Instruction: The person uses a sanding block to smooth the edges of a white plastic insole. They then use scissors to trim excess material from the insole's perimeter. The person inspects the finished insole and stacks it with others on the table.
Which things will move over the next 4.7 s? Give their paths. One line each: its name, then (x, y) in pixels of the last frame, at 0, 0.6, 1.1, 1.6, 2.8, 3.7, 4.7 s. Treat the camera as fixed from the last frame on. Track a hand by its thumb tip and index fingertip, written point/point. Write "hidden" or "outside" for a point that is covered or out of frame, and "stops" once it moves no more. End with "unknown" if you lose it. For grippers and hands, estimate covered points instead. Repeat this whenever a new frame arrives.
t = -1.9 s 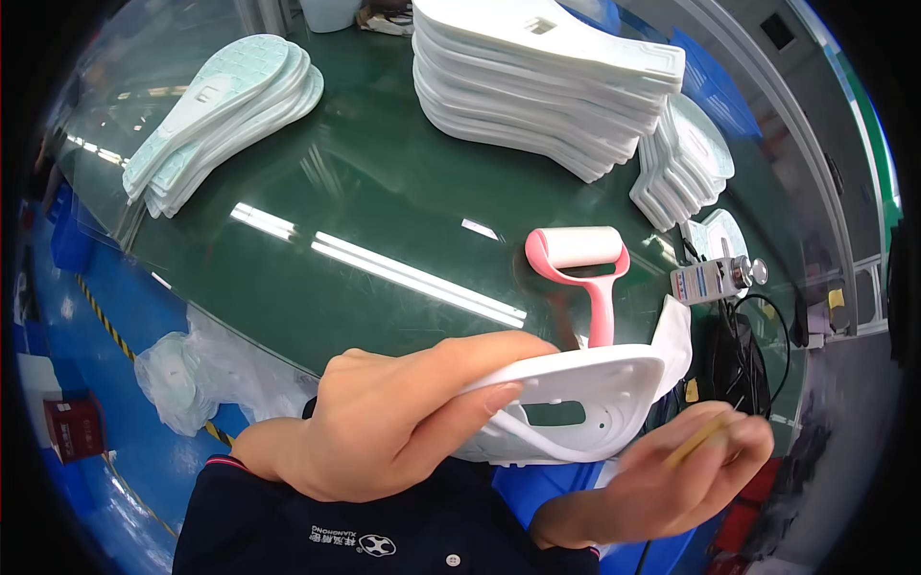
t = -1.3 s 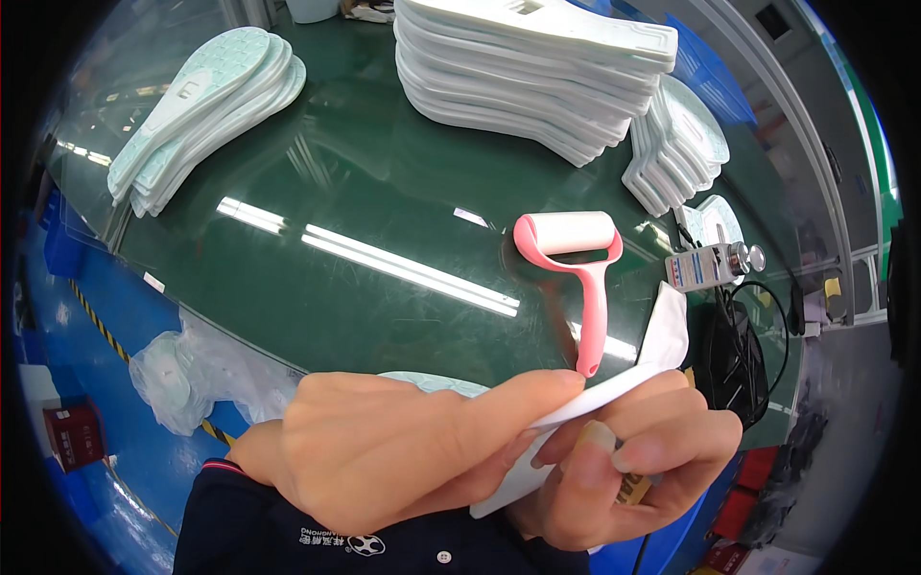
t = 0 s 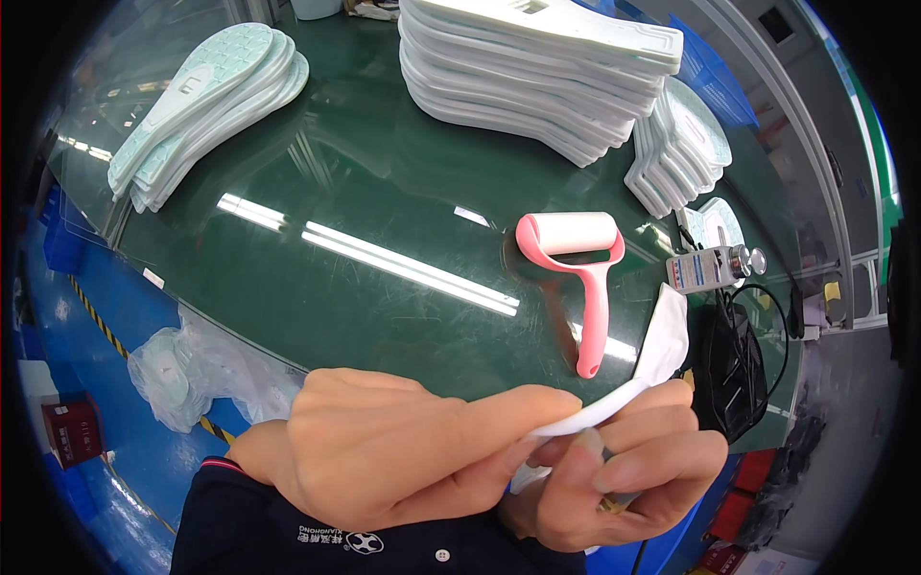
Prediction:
white plastic insole-shaped part: (554, 427) (552, 426) (549, 425) (548, 427) (546, 427) (549, 429) (545, 452)
left hand: (508, 431)/(535, 399) (501, 429)/(533, 400) (501, 431)/(525, 396) (504, 437)/(524, 398) (497, 441)/(526, 396) (493, 443)/(527, 399) (506, 455)/(526, 428)
right hand: (545, 440)/(607, 469) (523, 419)/(591, 451) (530, 424)/(590, 448) (528, 431)/(597, 448) (524, 428)/(597, 444) (516, 431)/(582, 455) (561, 465)/(620, 481)

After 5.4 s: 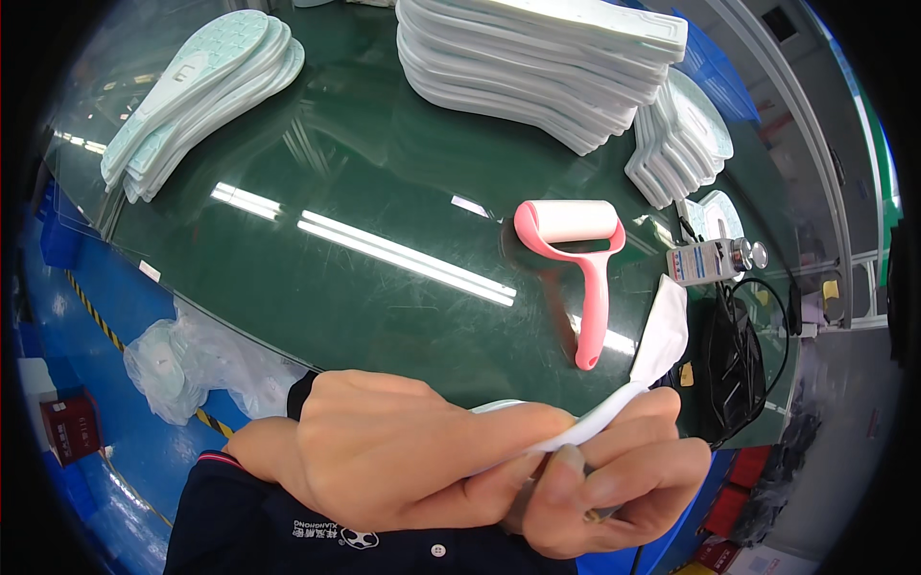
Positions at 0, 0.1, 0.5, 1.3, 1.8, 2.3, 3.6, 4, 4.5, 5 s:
small yellow-backed sandpaper piece: (599, 513) (635, 500) (610, 523) (626, 510) (625, 505) (607, 526) (616, 495) (598, 496) (623, 528) (604, 508)
left hand: (507, 450)/(523, 421) (515, 452)/(527, 421) (521, 455)/(531, 421) (485, 443)/(529, 417) (482, 438)/(536, 414) (510, 456)/(526, 427) (516, 438)/(524, 408) (518, 433)/(531, 403) (532, 454)/(540, 426) (504, 438)/(531, 412)
right hand: (534, 439)/(597, 469) (560, 434)/(630, 460) (558, 465)/(617, 488) (563, 439)/(621, 464) (542, 451)/(611, 472) (553, 463)/(613, 490) (530, 430)/(600, 455) (546, 421)/(605, 447) (568, 467)/(629, 489) (527, 439)/(591, 467)

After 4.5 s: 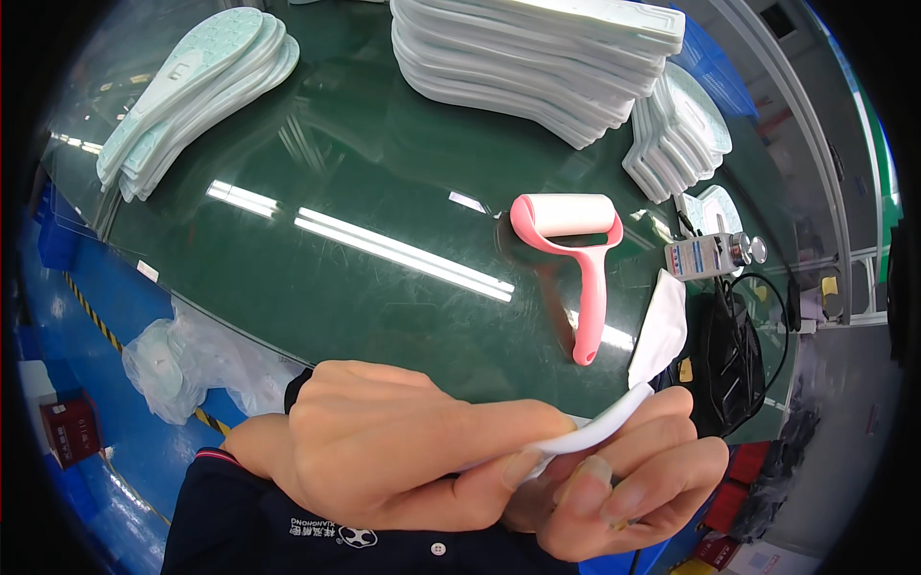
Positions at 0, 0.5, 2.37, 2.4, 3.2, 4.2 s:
small yellow-backed sandpaper piece: (619, 523) (599, 502) (610, 503) (600, 504) (620, 515) (649, 295)
left hand: (523, 448)/(532, 419) (496, 431)/(523, 405) (509, 441)/(528, 405) (511, 440)/(530, 405) (536, 458)/(533, 416) (500, 424)/(513, 382)
right hand: (560, 461)/(624, 483) (519, 432)/(584, 460) (520, 435)/(586, 463) (520, 435)/(588, 463) (566, 467)/(628, 480) (675, 296)/(685, 284)

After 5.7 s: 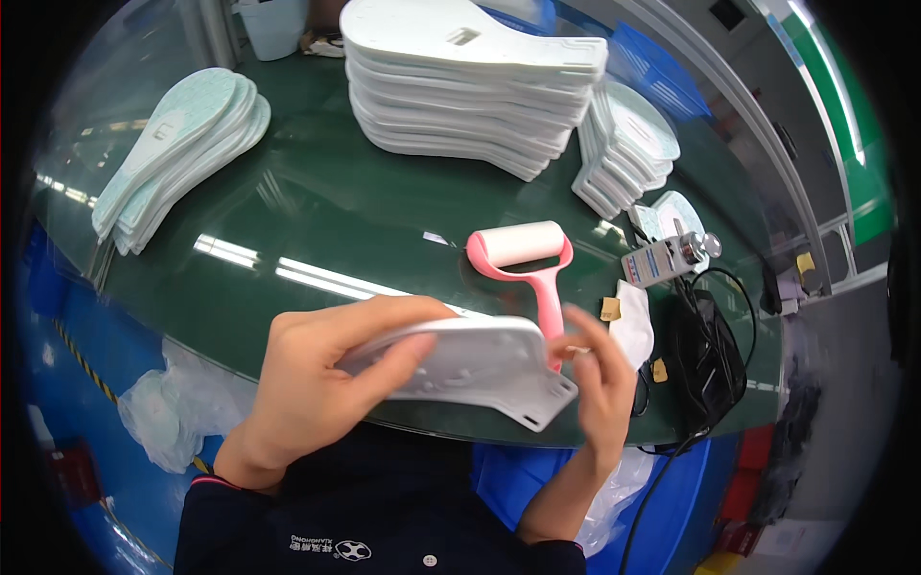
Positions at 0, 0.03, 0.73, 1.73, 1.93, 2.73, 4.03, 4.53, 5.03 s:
white plastic insole-shaped part: (468, 367) (464, 360) (434, 405) (459, 424) (456, 425) (455, 425) (487, 436) (494, 427) (437, 411)
small yellow-backed sandpaper piece: (610, 308) (610, 308) (618, 305) (774, 518) (746, 510) (628, 466) (546, 504) (580, 471) (580, 411)
left hand: (417, 342)/(432, 309) (415, 338)/(428, 306) (409, 396)/(425, 370) (417, 410)/(428, 385) (413, 414)/(424, 382) (427, 408)/(437, 383) (442, 440)/(474, 400) (460, 430)/(481, 403) (411, 393)/(428, 368)
right hand: (580, 348)/(581, 317) (591, 331)/(593, 302) (617, 313)/(624, 307) (757, 500)/(769, 449) (800, 529)/(768, 524) (689, 442)/(691, 383) (500, 446)/(554, 474) (519, 414)/(576, 426) (542, 425)/(585, 357)

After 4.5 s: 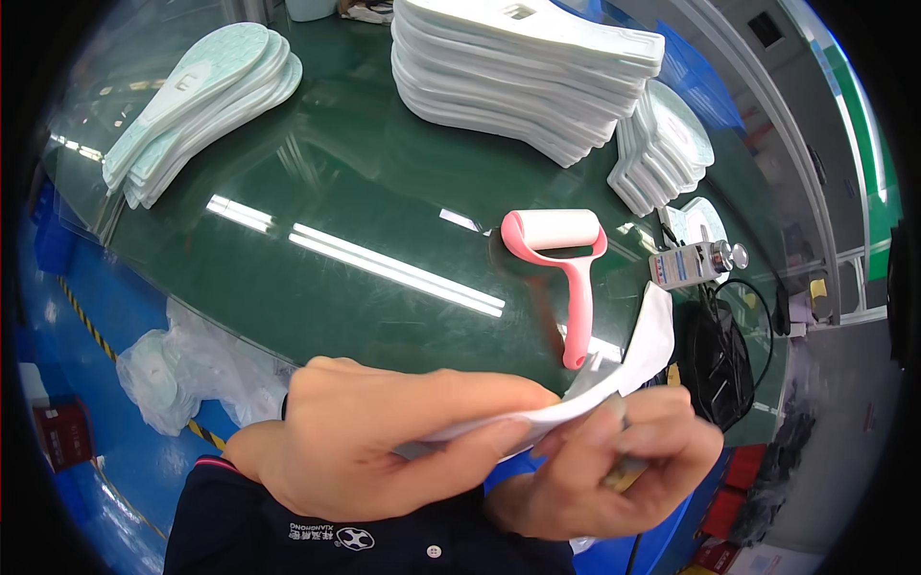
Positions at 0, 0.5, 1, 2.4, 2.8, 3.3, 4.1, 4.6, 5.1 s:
white plastic insole-shaped part: (535, 421) (477, 400) (499, 411) (527, 421) (521, 416) (525, 412) (526, 411) (536, 419) (529, 412)
small yellow-backed sandpaper piece: (623, 473) (633, 410) (627, 440) (584, 482) (603, 465) (605, 452) (637, 441) (591, 482) (609, 454)
left hand: (499, 422)/(523, 394) (447, 378)/(468, 350) (464, 416)/(485, 389) (491, 426)/(520, 400) (492, 417)/(516, 390) (492, 414)/(512, 391) (489, 414)/(512, 388) (505, 423)/(519, 405) (502, 412)/(519, 392)
right hand: (559, 408)/(624, 425) (586, 421)/(642, 353) (593, 460)/(660, 371) (526, 439)/(596, 457) (539, 427)/(598, 437) (546, 411)/(597, 426) (558, 415)/(628, 409) (553, 442)/(614, 438) (531, 418)/(587, 427)

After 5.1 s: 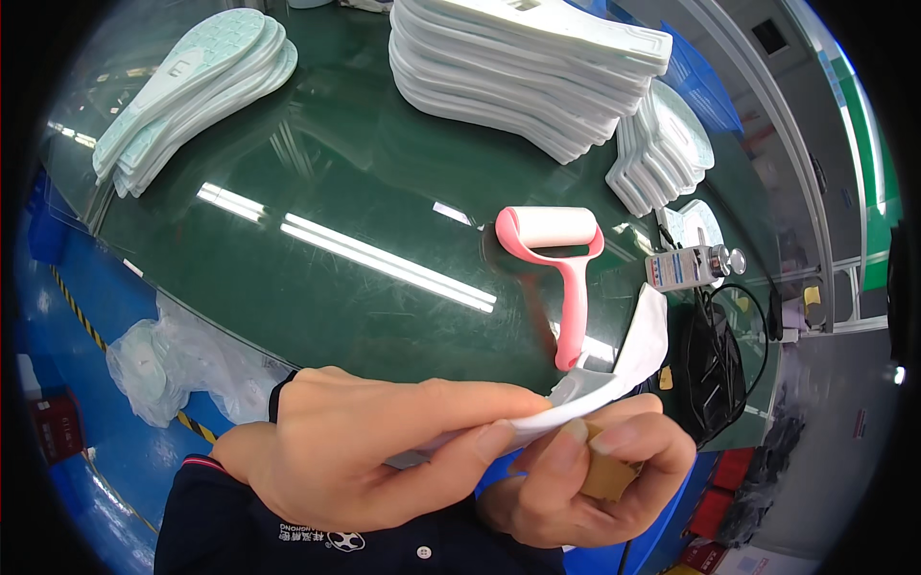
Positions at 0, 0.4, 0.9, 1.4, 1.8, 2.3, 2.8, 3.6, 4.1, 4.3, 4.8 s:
white plastic insole-shaped part: (525, 424) (533, 431) (531, 438) (529, 436) (514, 420) (492, 445) (505, 443) stops
small yellow-backed sandpaper piece: (607, 470) (586, 493) (650, 490) (585, 500) (609, 463) (682, 458) (605, 498) (593, 499) (606, 484) (624, 476) (616, 480)
left hand: (497, 423)/(515, 401) (502, 431)/(523, 410) (491, 437)/(522, 410) (488, 444)/(525, 415) (475, 420)/(504, 401) (447, 413)/(469, 403) (451, 432)/(486, 411) (465, 430)/(492, 415) (468, 420)/(494, 405) (465, 427)/(500, 407) (461, 429)/(511, 407)
right hand: (527, 429)/(586, 441) (522, 448)/(586, 455) (599, 451)/(667, 445) (562, 452)/(621, 461) (552, 407)/(618, 409) (637, 438)/(697, 418) (554, 465)/(636, 464) (549, 454)/(631, 465) (563, 446)/(625, 452) (578, 448)/(637, 453) (555, 451)/(620, 453)

